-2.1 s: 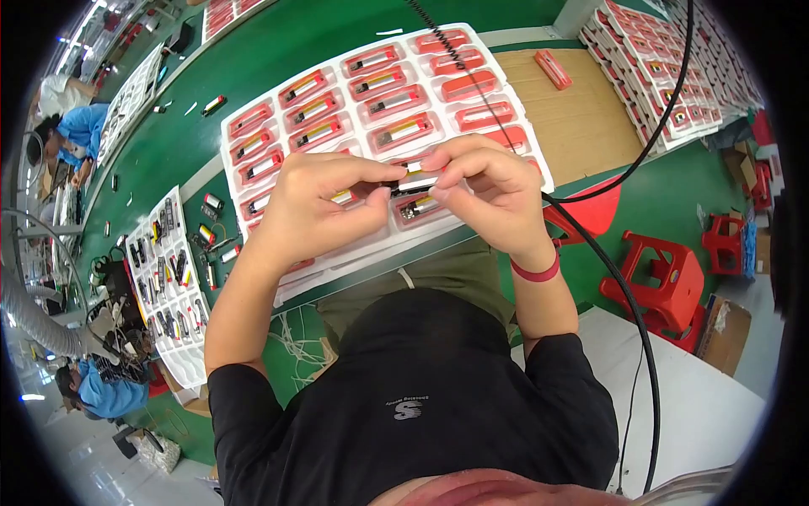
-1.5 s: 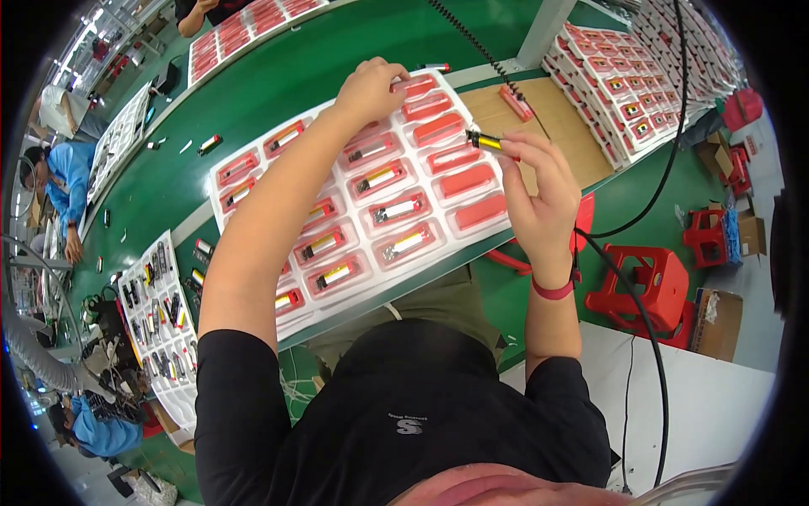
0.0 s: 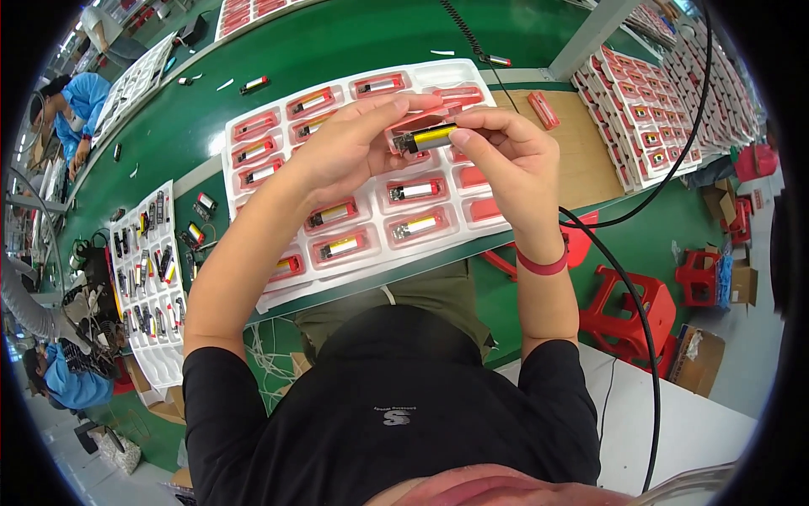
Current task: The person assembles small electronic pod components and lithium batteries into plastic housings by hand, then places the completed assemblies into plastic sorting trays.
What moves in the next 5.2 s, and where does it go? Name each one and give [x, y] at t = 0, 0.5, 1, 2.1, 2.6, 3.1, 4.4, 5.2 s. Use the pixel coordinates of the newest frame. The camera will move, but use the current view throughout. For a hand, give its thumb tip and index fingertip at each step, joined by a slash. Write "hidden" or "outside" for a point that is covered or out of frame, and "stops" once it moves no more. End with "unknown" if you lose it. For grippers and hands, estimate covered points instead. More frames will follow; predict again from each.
red plastic housing: [417, 130] [419, 139] [431, 129] [441, 72] stops
red plastic housing: [460, 95] [460, 95] [460, 95] [460, 95] [443, 77] [412, 112] [421, 149] [422, 157]
battery and pod assembly: [426, 138] [425, 136] [432, 138] [441, 72] stops
battery and pod assembly: [499, 59] [499, 59] [499, 59] [515, 39] [495, 90] [432, 122] [419, 151] [420, 159]
left hand: [403, 96]/[434, 104] [415, 115]/[445, 107] [414, 147]/[433, 116] [432, 69]/[431, 65] [422, 72]/[431, 70] [418, 142]/[424, 108] [421, 181]/[434, 132] [403, 171]/[429, 143]
right hand: [459, 135]/[457, 118] [450, 136]/[451, 119] [465, 138]/[458, 108] [516, 44]/[514, 36] [504, 100]/[496, 82] [454, 129]/[447, 114] [455, 158]/[447, 140] [451, 165]/[447, 149]

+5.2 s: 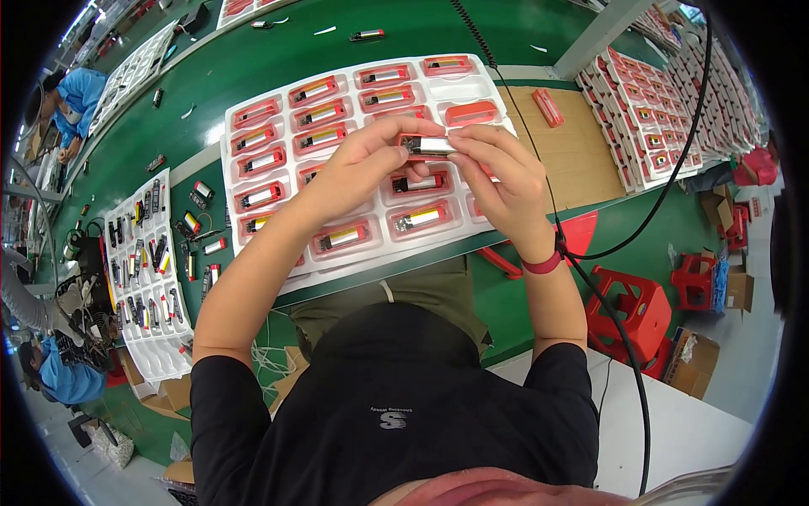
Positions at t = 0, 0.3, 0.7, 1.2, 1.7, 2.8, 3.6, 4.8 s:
red plastic housing: [429, 147] [428, 149] [423, 157] [425, 160] [428, 168] [426, 179] [430, 188] [434, 174]
battery and pod assembly: [431, 145] [431, 149] [427, 158] [429, 160] [430, 168] [430, 178] [432, 188] [437, 186]
left hand: [408, 160]/[435, 133] [405, 162]/[436, 133] [401, 167]/[438, 145] [417, 168]/[439, 145] [411, 183]/[440, 154] [411, 184]/[436, 165] [404, 189]/[438, 172] [420, 181]/[433, 160]
right hand: [457, 157]/[454, 140] [455, 158]/[455, 141] [450, 169]/[453, 152] [456, 174]/[451, 159] [459, 177]/[454, 161] [455, 183]/[453, 165] [458, 204]/[456, 189] [464, 187]/[463, 162]

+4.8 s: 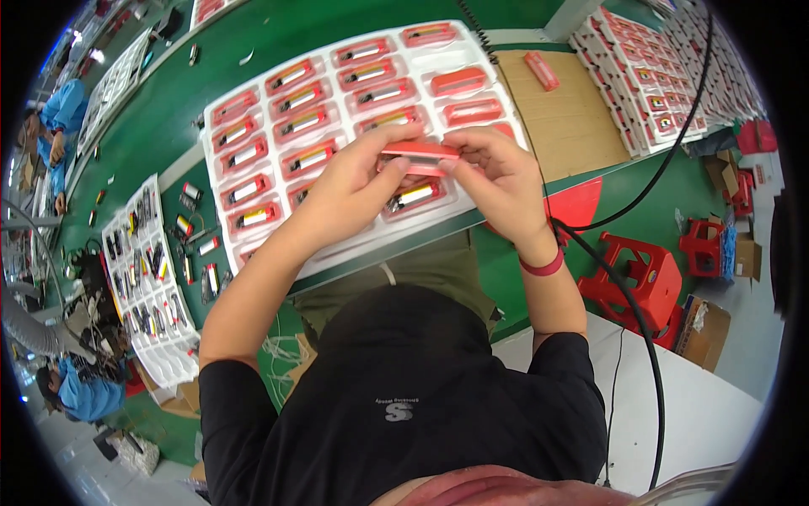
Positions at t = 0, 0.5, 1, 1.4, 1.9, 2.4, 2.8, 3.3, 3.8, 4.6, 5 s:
red plastic housing: [420, 151] [434, 124] [440, 52] stops
red plastic housing: [459, 81] [459, 81] [459, 81] [459, 81] [459, 81] [467, 90] [444, 60] [425, 112] [430, 122] [442, 100] [432, 107]
battery and pod assembly: [423, 163] [433, 98] [440, 52] stops
battery and pod assembly: outside outside outside outside [479, 36] [509, 63] [525, 86] [436, 109] [434, 120] stops
left hand: [405, 160]/[418, 136] [400, 139]/[418, 107] [424, 49]/[425, 45] [438, 59]/[433, 52] [444, 92]/[437, 78] [437, 94]/[432, 73] [428, 69]/[441, 61] [393, 84]/[441, 96] [413, 108]/[447, 106] [414, 124]/[435, 94] [415, 127]/[430, 84]
right hand: [454, 162]/[451, 135] [464, 137]/[455, 109] outside [480, 0]/outside [483, 58]/[484, 34] [510, 83]/[508, 64] [526, 106]/[528, 80] [477, 125]/[467, 109] [470, 135]/[456, 119] [481, 123]/[472, 93] [466, 117]/[454, 92]

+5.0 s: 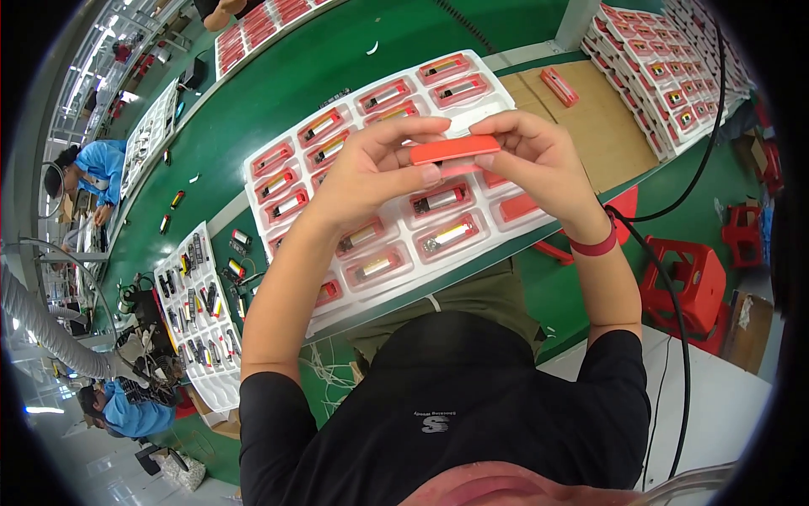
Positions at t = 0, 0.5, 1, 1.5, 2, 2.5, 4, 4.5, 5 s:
red plastic housing: [454, 149] [472, 116] stops
red plastic housing: [496, 144] [496, 144] [496, 144] [496, 138] [497, 132] [497, 126] [455, 159] [460, 121] [444, 134]
battery and pod assembly: [456, 163] [471, 116] stops
battery and pod assembly: [335, 97] [335, 97] [420, 85] [468, 168] [486, 170] [559, 135] [452, 162] [471, 134] [469, 136]
left hand: [438, 174]/[448, 127] [335, 89]/[335, 81] [387, 95]/[399, 101] [437, 179]/[450, 143] [454, 171]/[460, 146] [478, 132]/[482, 127] [433, 157]/[457, 142] [453, 156]/[463, 104] [417, 119]/[446, 108]
right hand: [487, 156]/[473, 132] [493, 100]/[485, 92] [485, 125]/[477, 81] [494, 166]/[487, 147] [509, 173]/[504, 157] [570, 147]/[573, 124] [482, 173]/[482, 149] [468, 149]/[485, 85] [493, 140]/[490, 112]

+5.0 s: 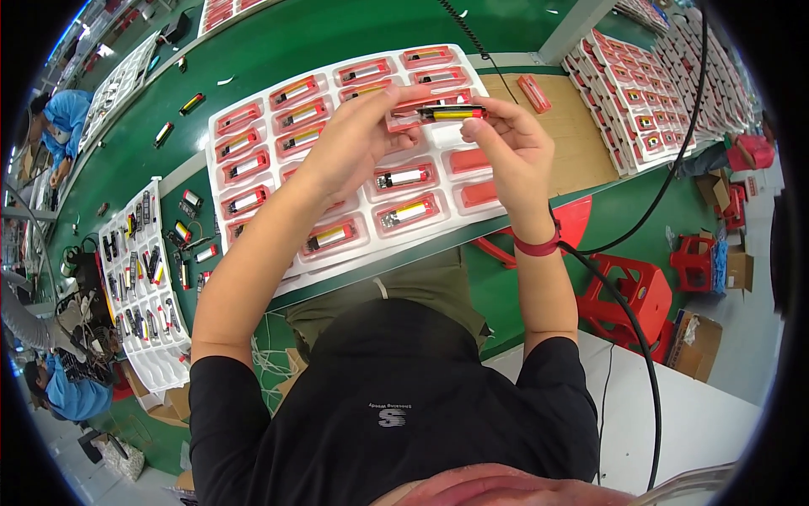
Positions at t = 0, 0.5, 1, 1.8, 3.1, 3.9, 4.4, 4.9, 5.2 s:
red plastic housing: [423, 111] [429, 119] [419, 115] [472, 117] [466, 127] stops
red plastic housing: [469, 159] [469, 159] [469, 159] [469, 159] [469, 159] [452, 161] [441, 162] [453, 158] [448, 149]
battery and pod assembly: [451, 113] [432, 118] [423, 123] [472, 116] [466, 127] stops
battery and pod assembly: [192, 104] [192, 104] [192, 104] [192, 104] [504, 150] [524, 147] [460, 160] [458, 157] [454, 154]
left hand: [402, 92]/[429, 88] [396, 90]/[438, 98] [412, 124]/[426, 98] [348, 139]/[356, 107] [455, 152]/[458, 144] [458, 152]/[468, 138] [412, 144]/[455, 138] [422, 144]/[462, 135] [438, 158]/[463, 138]
right hand: [471, 124]/[472, 98] [453, 117]/[457, 98] [452, 126]/[451, 99] [498, 112]/[494, 105] [504, 152]/[500, 137] [535, 152]/[532, 132] [481, 162]/[487, 143] [478, 158]/[484, 142] [477, 156]/[482, 140]

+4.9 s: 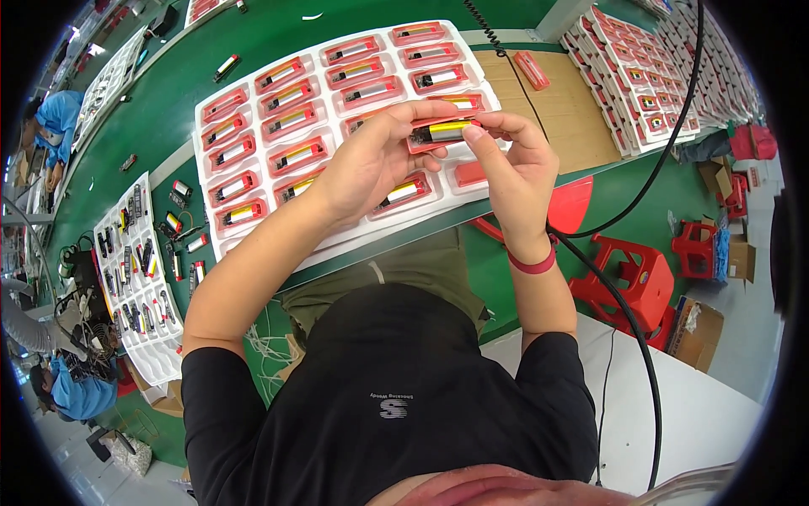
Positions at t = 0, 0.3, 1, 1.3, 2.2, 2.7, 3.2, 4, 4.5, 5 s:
red plastic housing: [442, 134] [437, 125] [439, 128] [466, 118] hidden hidden hidden [491, 136] [491, 136] hidden
red plastic housing: [470, 173] [470, 173] [470, 173] [470, 173] [470, 173] [470, 173] [479, 170] [494, 166] [421, 136] [406, 127]
battery and pod assembly: [445, 132] [441, 128] [458, 123] [463, 121] hidden hidden hidden hidden [462, 143] hidden
battery and pod assembly: [226, 67] [226, 67] [226, 67] [226, 67] [422, 96] [436, 133] [432, 144] [566, 92] [466, 119] [399, 134]
left hand: [408, 120]/[452, 110] [426, 134]/[454, 113] [418, 149]/[441, 116] [370, 79]/[375, 51] [386, 105]/[403, 81] [407, 156]/[413, 127] [392, 159]/[403, 143] [480, 181]/[484, 159] [413, 140]/[433, 116] [369, 120]/[419, 104]
right hand: [470, 133]/[477, 117] [468, 132]/[474, 114] [459, 138]/[461, 109] [495, 127]/[494, 108] [451, 123]/[442, 98] [462, 136]/[453, 121] [453, 141]/[441, 129] [563, 112]/[569, 90] [491, 133]/[492, 106] [436, 134]/[439, 115]

